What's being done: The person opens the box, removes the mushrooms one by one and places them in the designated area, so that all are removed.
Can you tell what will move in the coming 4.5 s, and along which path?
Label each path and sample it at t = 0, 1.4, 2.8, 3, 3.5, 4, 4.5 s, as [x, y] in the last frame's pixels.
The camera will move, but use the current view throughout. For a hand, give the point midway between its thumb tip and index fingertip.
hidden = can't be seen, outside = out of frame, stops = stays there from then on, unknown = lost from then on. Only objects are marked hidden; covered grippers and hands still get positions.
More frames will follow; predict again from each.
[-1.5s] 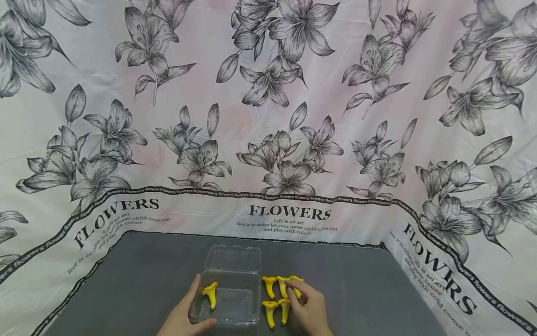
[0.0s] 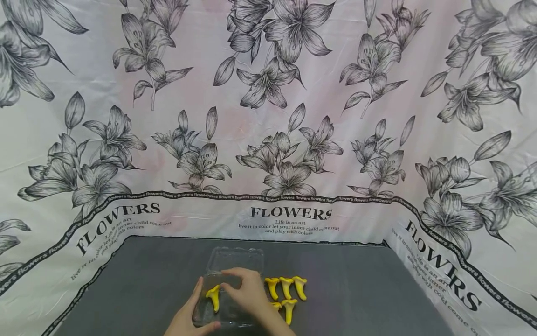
yellow chanterelle mushroom: [214, 297] [217, 298] [225, 283] [228, 284] [249, 284] [272, 285] [296, 292]
right hand: [225, 276] [222, 288] [229, 275] [233, 275] [254, 276] [279, 278] [302, 284]

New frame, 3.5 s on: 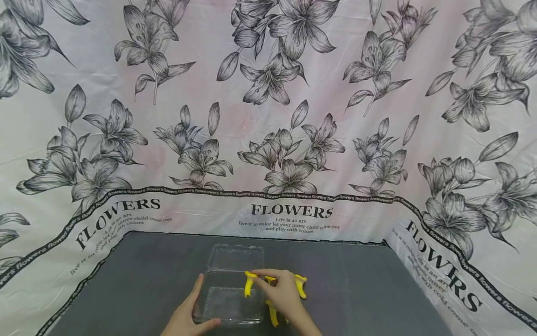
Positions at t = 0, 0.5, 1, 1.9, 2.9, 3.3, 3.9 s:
yellow chanterelle mushroom: [249, 282] [273, 283] [296, 291] [304, 312] stops
right hand: [254, 274] [280, 276] [303, 282] [308, 302] stops

